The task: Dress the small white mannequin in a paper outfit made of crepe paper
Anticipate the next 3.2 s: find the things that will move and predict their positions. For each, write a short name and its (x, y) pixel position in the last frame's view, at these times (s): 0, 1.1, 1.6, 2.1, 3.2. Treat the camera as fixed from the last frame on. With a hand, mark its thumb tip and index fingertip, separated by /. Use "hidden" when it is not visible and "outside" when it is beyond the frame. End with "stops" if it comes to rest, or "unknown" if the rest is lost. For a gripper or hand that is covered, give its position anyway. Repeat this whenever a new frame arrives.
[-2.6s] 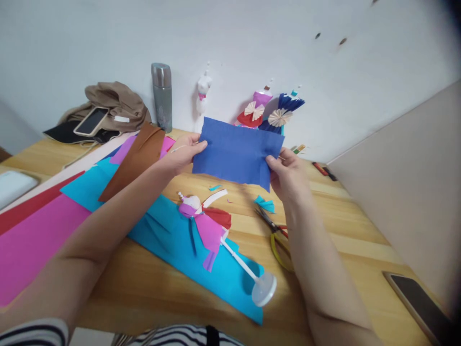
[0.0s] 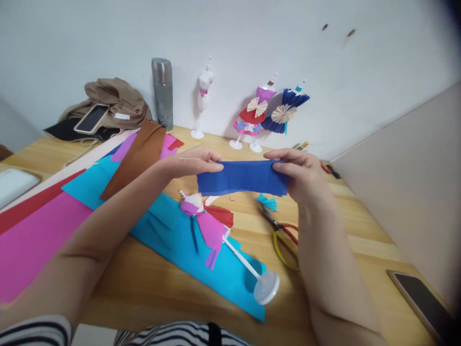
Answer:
dark blue crepe paper sheet: (243, 178) (231, 180) (232, 161) (234, 161) (247, 177)
left hand: (228, 174)/(222, 181) (218, 154)/(212, 153) (210, 144)/(207, 141) (213, 149)/(211, 148) (243, 176)/(232, 185)
right hand: (267, 164)/(265, 159) (243, 181)/(250, 182) (261, 157)/(270, 163) (267, 152)/(274, 158) (276, 146)/(281, 151)

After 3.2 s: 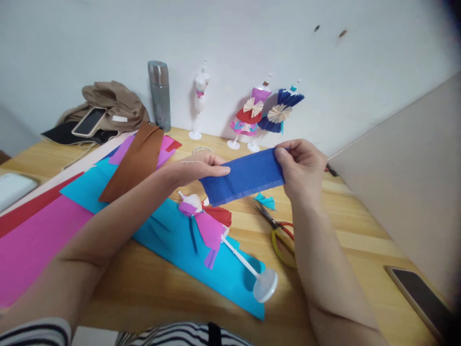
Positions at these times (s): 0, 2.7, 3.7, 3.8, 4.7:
dark blue crepe paper sheet: (243, 177) (249, 168) (253, 180) stops
scissors with yellow and red handles: (277, 229) (285, 224) (286, 221) (286, 221) (280, 222)
left hand: (239, 176)/(229, 184) (233, 187)/(233, 186) (236, 196)/(237, 196) stops
right hand: (272, 145)/(277, 151) (292, 245)/(263, 219) (295, 238)/(263, 221) (296, 238)/(264, 222) (274, 241)/(266, 222)

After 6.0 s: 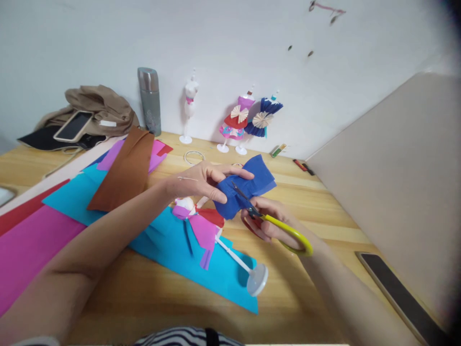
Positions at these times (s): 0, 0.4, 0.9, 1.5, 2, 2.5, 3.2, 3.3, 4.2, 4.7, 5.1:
dark blue crepe paper sheet: (245, 185) (245, 184) (230, 186) (217, 162) (230, 175) (232, 181) (227, 179) (223, 174) (224, 181) (222, 199) (215, 189)
scissors with yellow and red handles: (264, 218) (263, 218) (262, 216) (255, 221) (256, 218) (256, 218) (256, 218) (256, 218) (290, 194) (249, 175) (271, 166)
left hand: (229, 204)/(226, 208) (229, 202)/(229, 205) (233, 184)/(238, 182) (219, 156)/(218, 155) (235, 169)/(232, 164) (238, 159)/(218, 169) (226, 163)/(214, 169) (223, 159)/(211, 166) (226, 168)/(214, 172) (227, 186)/(223, 191) (227, 179)/(219, 182)
right hand: (261, 225)/(251, 222) (265, 227)/(254, 225) (262, 223)/(248, 221) (254, 225)/(249, 218) (246, 186)/(241, 172) (237, 172)/(239, 177) (248, 182)/(251, 183) (254, 201)/(256, 203) (272, 205)/(278, 194) (228, 186)/(239, 174) (259, 168)/(257, 165)

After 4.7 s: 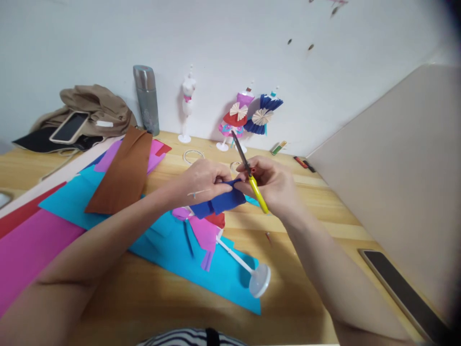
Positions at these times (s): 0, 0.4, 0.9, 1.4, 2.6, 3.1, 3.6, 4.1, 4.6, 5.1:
dark blue crepe paper sheet: (222, 200) (215, 190) (219, 167) (237, 172) (206, 163) (207, 164) (208, 165) (209, 168) (211, 175) (212, 176)
scissors with yellow and red handles: (250, 175) (273, 165) (281, 200) hidden (257, 187) (257, 188) (258, 189) (255, 192) stops
left hand: (227, 186)/(223, 192) (227, 179)/(218, 182) (221, 160)/(214, 166) (229, 179)/(224, 183) (213, 164)/(215, 157) (215, 164)/(216, 158) (214, 164)/(217, 159) (216, 169)/(217, 164) (219, 178)/(219, 172) (220, 179)/(219, 175)
right hand: (228, 187)/(239, 173) (260, 167)/(257, 164) (295, 207)/(261, 215) unknown

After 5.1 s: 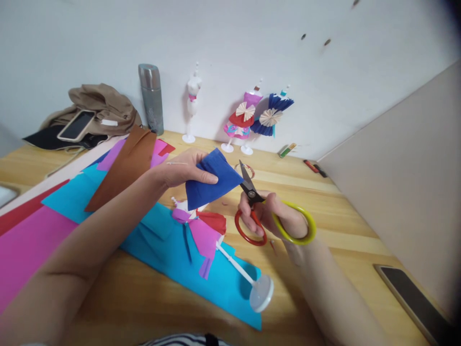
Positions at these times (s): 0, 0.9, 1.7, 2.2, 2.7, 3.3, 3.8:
dark blue crepe paper sheet: (213, 180) (216, 187) (214, 185) (214, 188) (210, 176) (196, 161) (201, 166)
left hand: (221, 183)/(221, 178) (224, 190)/(223, 187) (222, 187)/(221, 185) (224, 193)/(223, 190) (218, 178)/(218, 174) (205, 161)/(203, 155) (206, 167)/(207, 163)
right hand: (271, 194)/(246, 217) (263, 200)/(244, 219) (257, 193)/(247, 216) (259, 200)/(243, 219) (249, 206)/(262, 207) (247, 220)/(250, 210) (254, 220)/(244, 202)

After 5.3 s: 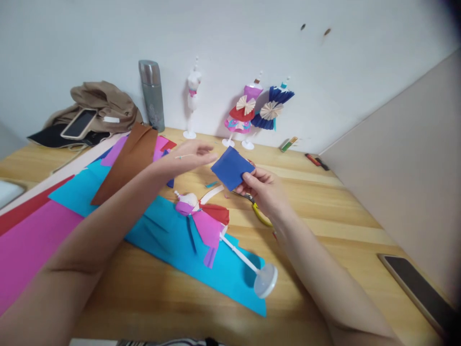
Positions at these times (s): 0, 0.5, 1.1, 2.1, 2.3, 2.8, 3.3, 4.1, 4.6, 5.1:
dark blue crepe paper sheet: (232, 168) (233, 168) (236, 169) (220, 191) (222, 193) (223, 193) (228, 201) (239, 188) (240, 188) (237, 179)
right hand: (239, 173)/(244, 183) (242, 174)/(248, 177) (251, 176)/(255, 170) (233, 192)/(235, 186) (232, 194)/(235, 183) (232, 189)/(240, 192) (238, 182)/(243, 195) (248, 169)/(252, 185) (251, 167)/(252, 186) (238, 182)/(250, 189)

